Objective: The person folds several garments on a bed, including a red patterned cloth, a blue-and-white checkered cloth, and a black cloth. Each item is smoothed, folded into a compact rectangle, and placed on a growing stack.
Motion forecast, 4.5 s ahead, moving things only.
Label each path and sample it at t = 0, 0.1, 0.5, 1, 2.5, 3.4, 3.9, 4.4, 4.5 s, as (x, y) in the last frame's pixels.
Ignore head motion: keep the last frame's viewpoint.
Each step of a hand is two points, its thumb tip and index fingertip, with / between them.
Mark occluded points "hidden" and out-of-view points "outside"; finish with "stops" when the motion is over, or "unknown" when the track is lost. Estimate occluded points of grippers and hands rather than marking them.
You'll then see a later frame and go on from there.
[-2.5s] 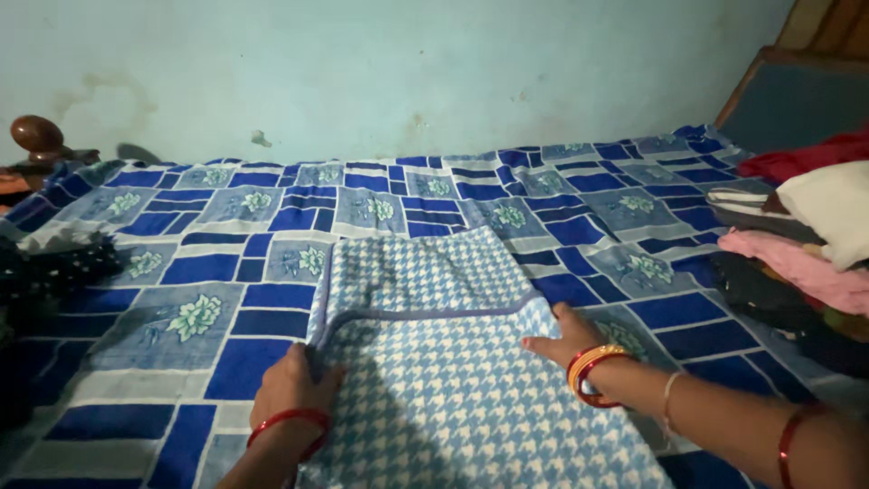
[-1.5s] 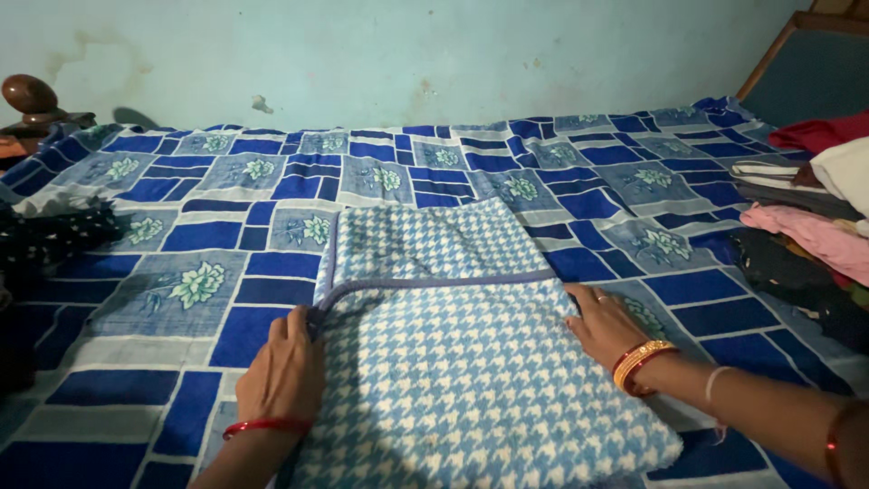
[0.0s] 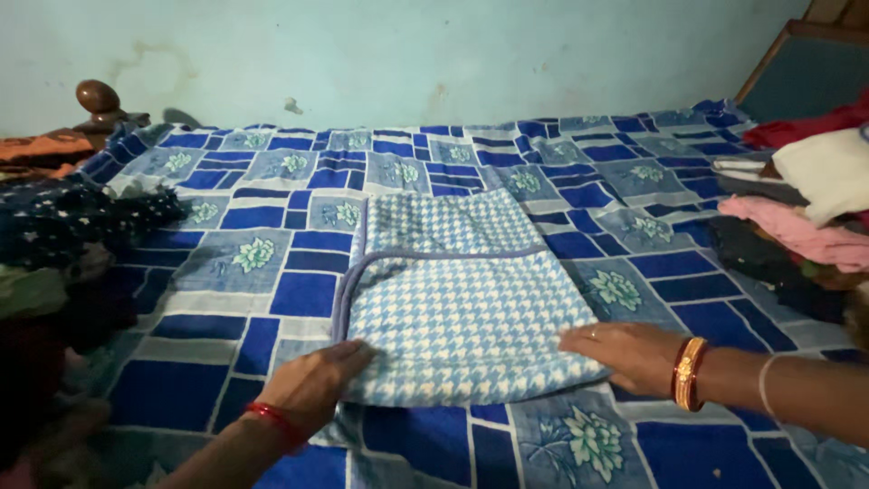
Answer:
blue-and-white checkered cloth: (459, 299) (461, 296) (470, 310) (488, 306) (474, 275) (471, 298) (475, 299) (485, 292) (487, 291)
left hand: (338, 375)/(380, 345) (341, 381)/(361, 360) (344, 390)/(353, 368) (360, 319)/(366, 324) (367, 269)/(348, 272) (356, 307)/(330, 298) (367, 279)/(348, 305) (383, 275)/(359, 292) (382, 272)/(355, 281)
right hand: (617, 369)/(558, 342) (618, 360)/(571, 338) (629, 376)/(599, 344) (606, 281)/(601, 262) (555, 258)/(560, 248) (576, 268)/(594, 255) (560, 252)/(574, 249) (577, 272)/(581, 259) (575, 268)/(582, 248)

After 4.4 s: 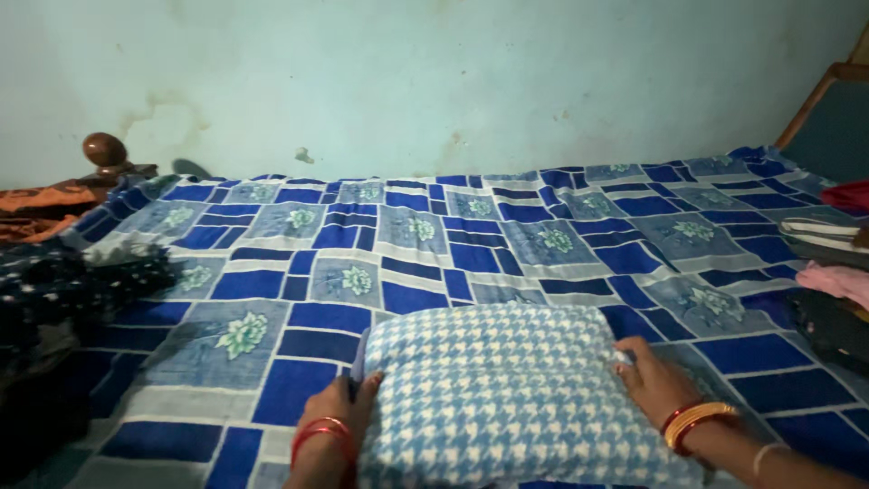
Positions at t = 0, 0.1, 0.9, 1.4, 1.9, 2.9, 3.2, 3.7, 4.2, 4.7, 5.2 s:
blue-and-white checkered cloth: (505, 394) (508, 394) (491, 400) (500, 398) (514, 408) (521, 382) (544, 422) (527, 342) (489, 398) (490, 423) (486, 424)
left hand: (380, 374)/(351, 392) (378, 371)/(346, 381) (438, 394)/(375, 360) (398, 392)/(364, 405) (403, 407)/(368, 454) (390, 383)/(359, 362) (399, 376)/(364, 423) (415, 332)/(400, 332) (350, 455)/(367, 412) (382, 481)/(375, 416) (362, 469)/(366, 452)
right hand: (618, 367)/(620, 348) (616, 362)/(621, 335) (564, 395)/(561, 358) (603, 367)/(638, 357) (616, 380)/(659, 377) (647, 367)/(655, 353) (660, 395)/(704, 399) (656, 315)/(641, 285) (706, 437)/(671, 443) (640, 472)/(602, 378) (648, 414)/(605, 401)

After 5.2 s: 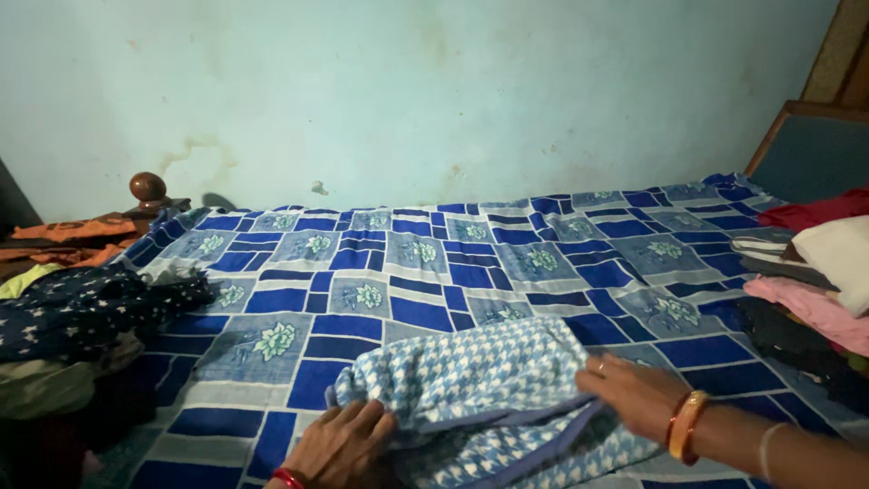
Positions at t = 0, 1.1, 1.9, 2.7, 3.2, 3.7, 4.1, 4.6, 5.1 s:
blue-and-white checkered cloth: (482, 403) (485, 401) (483, 404) (481, 405) (476, 396) (493, 398) (485, 390) (492, 388) (476, 401)
left hand: (379, 440)/(382, 426) (360, 477)/(367, 458) (380, 406)/(353, 404) (370, 393)/(358, 404) (359, 383)/(352, 391) (359, 362)/(369, 398) (372, 370)/(388, 402) (392, 387)/(375, 411) (346, 400)/(309, 422)
right hand: (619, 395)/(583, 385) (632, 427)/(595, 412) (529, 471)/(512, 425) (532, 468)/(511, 425) (492, 444)/(514, 430) (401, 424)/(399, 381) (410, 387)/(412, 383) (421, 382)/(430, 370) (440, 355)/(449, 335)

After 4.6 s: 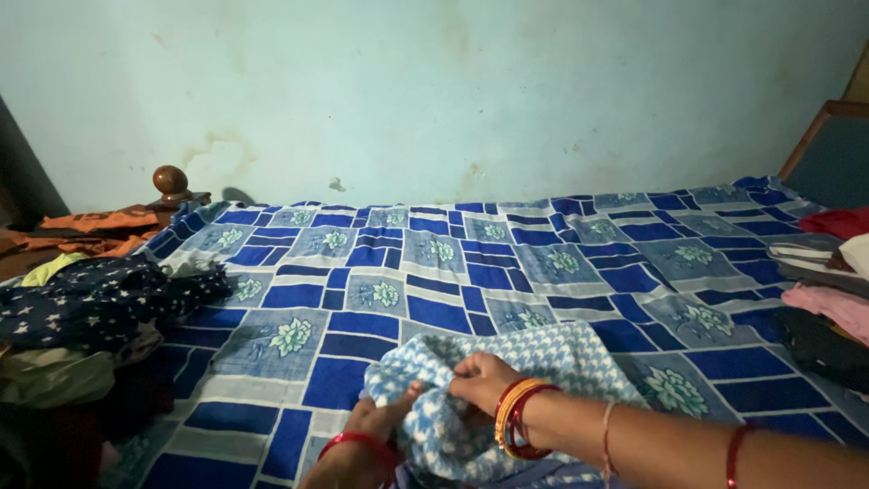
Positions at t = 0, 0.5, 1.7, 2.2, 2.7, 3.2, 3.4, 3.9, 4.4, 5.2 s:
blue-and-white checkered cloth: (516, 394) (500, 407) (514, 410) (514, 411) (521, 408) (512, 403) (513, 397) (507, 401) (506, 409) (512, 410)
left hand: (413, 389)/(395, 412) (367, 401)/(329, 421) (428, 401)/(403, 373) (412, 440)/(451, 379) (447, 378)/(443, 372) (429, 426)/(442, 392) (442, 423)/(450, 386) (426, 453)/(458, 434) (424, 463)/(442, 447) (372, 375)/(364, 413)
right hand: (444, 385)/(452, 373) (463, 358)/(472, 338) (672, 422)/(625, 406) (675, 450)/(634, 429) (660, 437)/(635, 417) (544, 475)/(530, 383) (520, 459)/(507, 394) (562, 471)/(532, 448) (664, 444)/(636, 434) (643, 402)/(636, 383)

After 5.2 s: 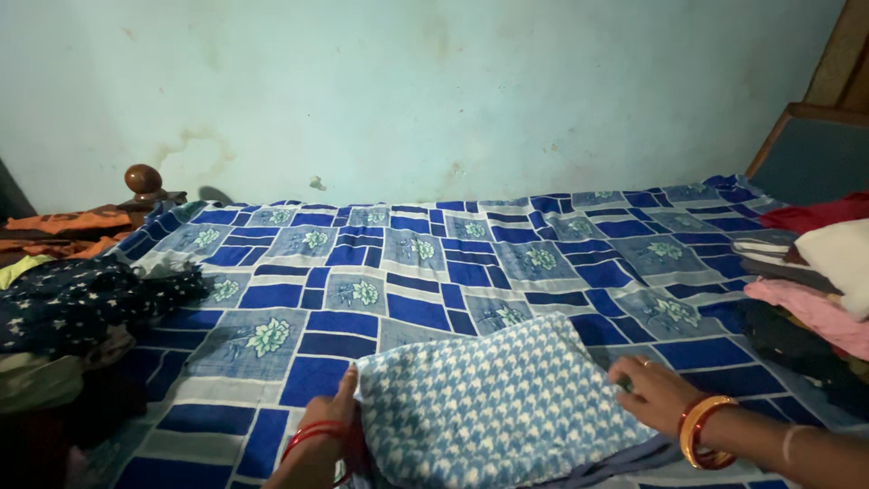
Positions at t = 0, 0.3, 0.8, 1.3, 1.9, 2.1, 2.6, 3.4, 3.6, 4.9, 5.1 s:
blue-and-white checkered cloth: (492, 405) (488, 408) (485, 406) (491, 404) (491, 404) (487, 406) (484, 410) (487, 366) (529, 310) (531, 384) (531, 384)
left hand: (351, 373)/(344, 412) (380, 394)/(383, 388) (375, 380)/(347, 377) (349, 403)/(345, 414) (380, 418)/(376, 422) (384, 420)/(354, 418) (376, 425)/(329, 431) (429, 323)/(414, 349) (449, 244)/(432, 274) outside/(819, 423) outside/(862, 445)
right hand: (619, 394)/(613, 376) (590, 397)/(604, 372) (595, 407)/(598, 376) (598, 408)/(598, 380) (599, 405)/(597, 378) (597, 403)/(592, 375) (602, 396)/(617, 375) (613, 349)/(648, 313) (703, 281)/(751, 237) outside outside

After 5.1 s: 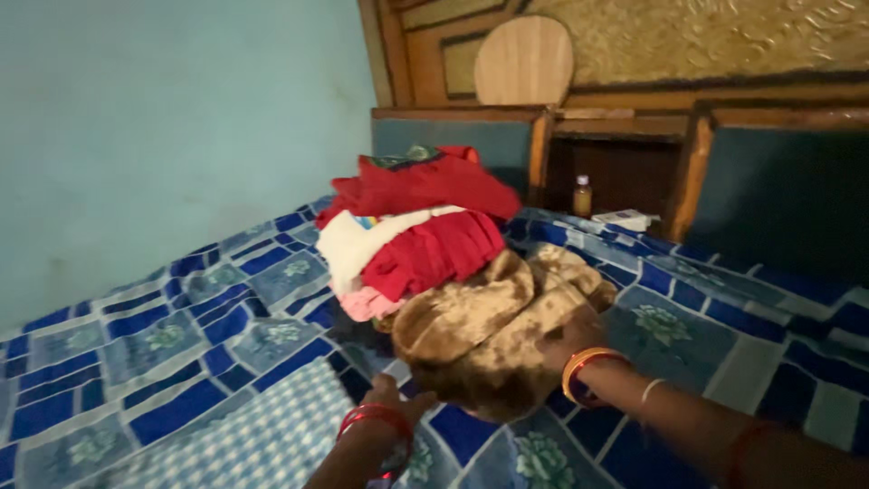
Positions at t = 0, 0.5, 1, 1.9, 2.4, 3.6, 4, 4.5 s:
blue-and-white checkered cloth: (244, 444) (244, 444) (244, 444) (271, 467) (260, 472) (581, 286) (582, 306) (577, 337)
brown furry garment: (500, 330) (526, 337) (628, 318) (688, 388) stops
left hand: (436, 397)/(393, 374) (479, 345)/(453, 332) (587, 345)/(538, 328) outside/(100, 486) outside (538, 300)/(472, 239) (551, 319)/(478, 270) (634, 300)/(574, 263)
right hand: (529, 336)/(547, 312) (560, 328)/(557, 311) (617, 294)/(627, 279) (332, 441)/(333, 381) (306, 431)/(360, 408) (698, 200)/(690, 158) (698, 228)/(694, 189) (605, 276)/(607, 246)

